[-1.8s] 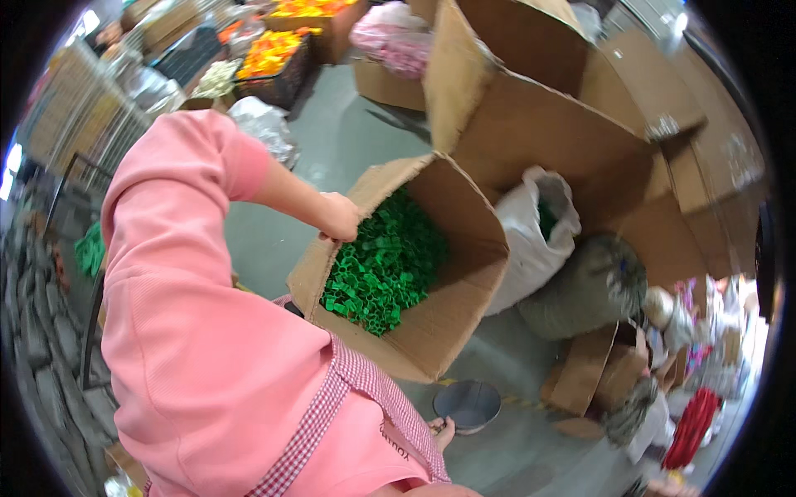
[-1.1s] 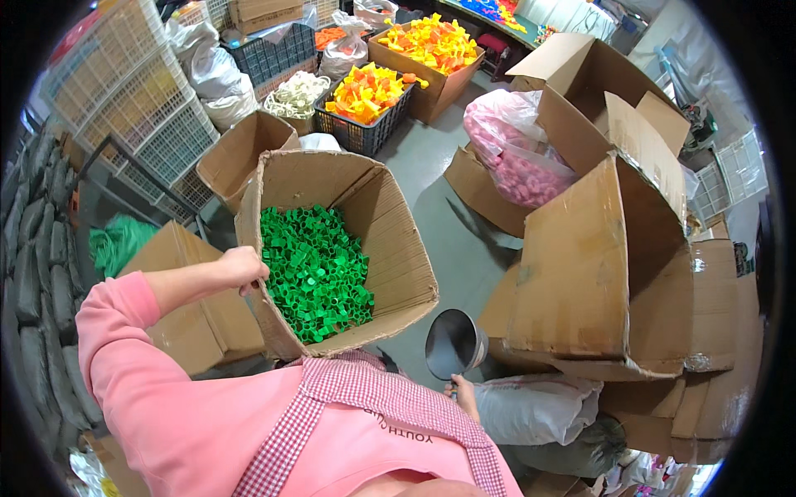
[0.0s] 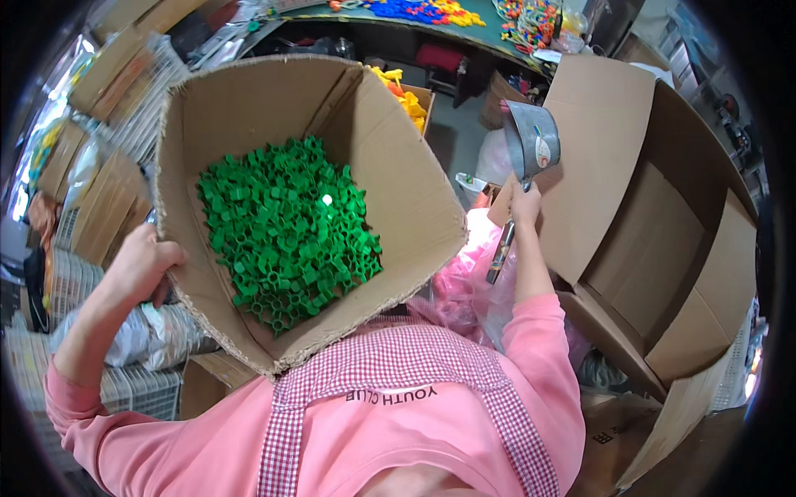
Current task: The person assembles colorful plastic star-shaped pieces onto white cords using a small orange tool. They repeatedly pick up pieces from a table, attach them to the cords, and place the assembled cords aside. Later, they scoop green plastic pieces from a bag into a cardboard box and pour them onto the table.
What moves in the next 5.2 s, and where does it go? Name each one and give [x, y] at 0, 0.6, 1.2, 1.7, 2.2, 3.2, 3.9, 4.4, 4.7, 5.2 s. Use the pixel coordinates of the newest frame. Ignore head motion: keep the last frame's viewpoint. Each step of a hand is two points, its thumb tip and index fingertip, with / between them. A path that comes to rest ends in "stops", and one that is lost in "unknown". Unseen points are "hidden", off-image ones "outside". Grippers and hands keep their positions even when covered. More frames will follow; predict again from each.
open cardboard box: [305, 211] [284, 175] [272, 217] [258, 190] [244, 238] [306, 96] [289, 94] [311, 122] [304, 161] [284, 219]
metal scoop: [530, 143] [523, 189] [619, 186] [627, 226] [484, 181] stops
heap of green plastic stars: [286, 230] [281, 218] [282, 198] [286, 218] [302, 199] [435, 103] [375, 112] [341, 116] [270, 125] [270, 125]
left hand: [177, 253]/[174, 266] [162, 248]/[165, 260] [153, 261]/[162, 269] [152, 276]/[149, 278] [170, 278]/[160, 278] [321, 138]/[322, 138] [324, 153]/[331, 146] [311, 162]/[320, 157] [280, 145]/[290, 135] [255, 126]/[269, 105]
right hand: [515, 182]/[518, 184] [509, 223]/[520, 221] [579, 200]/[605, 219] [584, 224]/[611, 241] [449, 119]/[443, 114] [280, 0]/outside [213, 23]/[219, 16] [244, 1]/outside [301, 105]/[338, 89] [404, 309]/[422, 295]

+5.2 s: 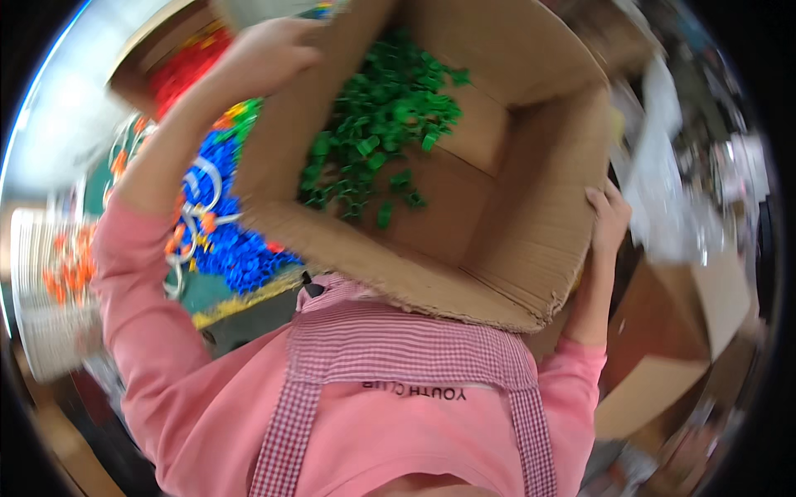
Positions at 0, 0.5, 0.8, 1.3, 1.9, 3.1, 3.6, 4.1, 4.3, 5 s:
open cardboard box: [429, 155] [453, 249] [493, 293] [465, 294] [470, 282] hidden hidden hidden hidden hidden
handful of red plastic stars: [189, 72] [189, 72] [189, 72] [189, 72] hidden [203, 128] [221, 125] [267, 156] [270, 170] [270, 170]
left hand: [315, 53]/[317, 35] [472, 151]/[477, 140] [513, 211]/[523, 201] [271, 222]/[273, 215] [220, 244]/[221, 239] [207, 133]/[190, 130] [212, 131]/[214, 117] [245, 171]/[247, 149] [243, 188]/[246, 165] [223, 221]/[222, 218]
right hand: [592, 189]/[591, 170] [522, 339]/[527, 329] [493, 375]/[497, 368] [450, 314]/[445, 314] [375, 222]/[381, 214] [210, 112]/[219, 99] [216, 108]/[215, 117] [260, 146]/[261, 143] [276, 143]/[277, 133] [288, 163]/[286, 153]

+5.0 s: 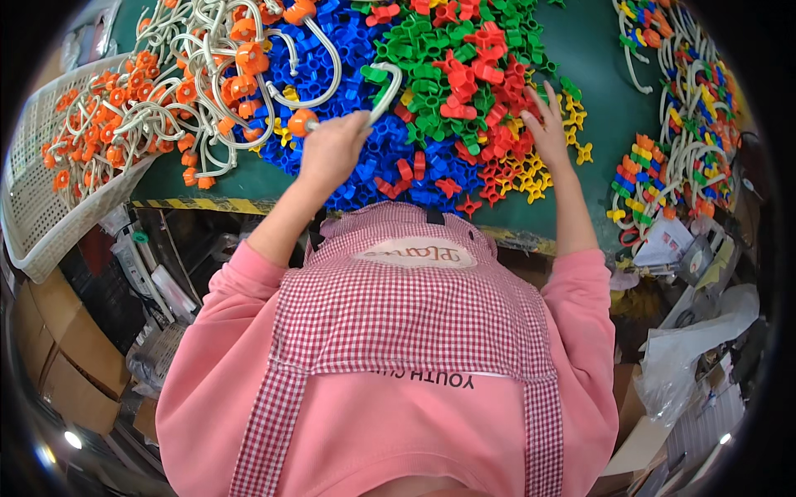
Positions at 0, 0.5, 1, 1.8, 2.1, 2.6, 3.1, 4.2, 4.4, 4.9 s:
white cord with orange cap: [377, 112] [388, 161] [385, 156] [346, 144] [338, 142] [343, 147] [357, 145] [398, 152] [407, 173] [375, 164]
stack of red, yellow and green stars: hidden hidden [539, 147] [544, 124] [531, 118] [528, 121] [527, 119] [497, 152] [475, 172] [429, 172]
left hand: [370, 135]/[368, 124] [357, 119]/[354, 101] [368, 111]/[363, 98] [373, 120]/[367, 109] [365, 121]/[360, 109] [379, 124]/[372, 114] [392, 127]/[386, 113] [438, 149]/[439, 137] [445, 190]/[448, 175] [407, 167]/[411, 156]
right hand: [524, 111]/[529, 89] [518, 166]/[524, 158] [535, 156]/[546, 148] [542, 144]/[550, 135] [532, 123]/[538, 118] [522, 126]/[533, 123] [531, 124]/[524, 109] [470, 177]/[477, 166] [451, 200]/[457, 175] [470, 195]/[481, 185]

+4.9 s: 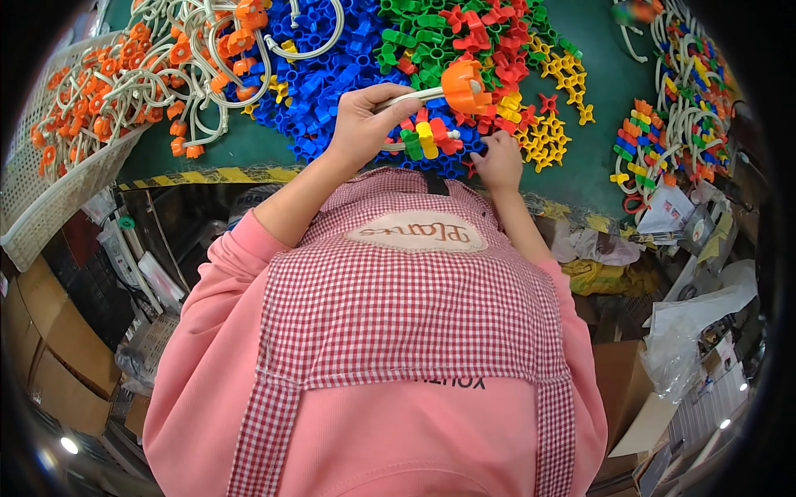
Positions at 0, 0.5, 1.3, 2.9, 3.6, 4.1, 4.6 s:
white cord with orange cap: [377, 112] [390, 99] [623, 30] stops
white cord with orange cap: [336, 37] [336, 37] [334, 27] [364, 84] [365, 87] [381, 75] [628, 59]
stack of red, yellow and green stars: [427, 139] [432, 127] [648, 39] hidden hidden hidden hidden
blue plastic star: [478, 149] [468, 119] [630, 55] stops
stack of blue, yellow, red and green stars: hidden hidden hidden [474, 157] [488, 139] [436, 130] [633, 36]
left hand: [416, 104]/[418, 95] [435, 96]/[435, 89] [344, 38]/[317, 9] [372, 76]/[385, 80] [375, 70]/[393, 85] [387, 60]/[409, 80] [295, 40]/[271, 32]
right hand: [473, 155]/[483, 144] [473, 133]/[480, 119] [634, 76]/[628, 75] [465, 166]/[475, 157] [475, 149]/[478, 136] [465, 138]/[466, 116] [650, 93]/[642, 87]

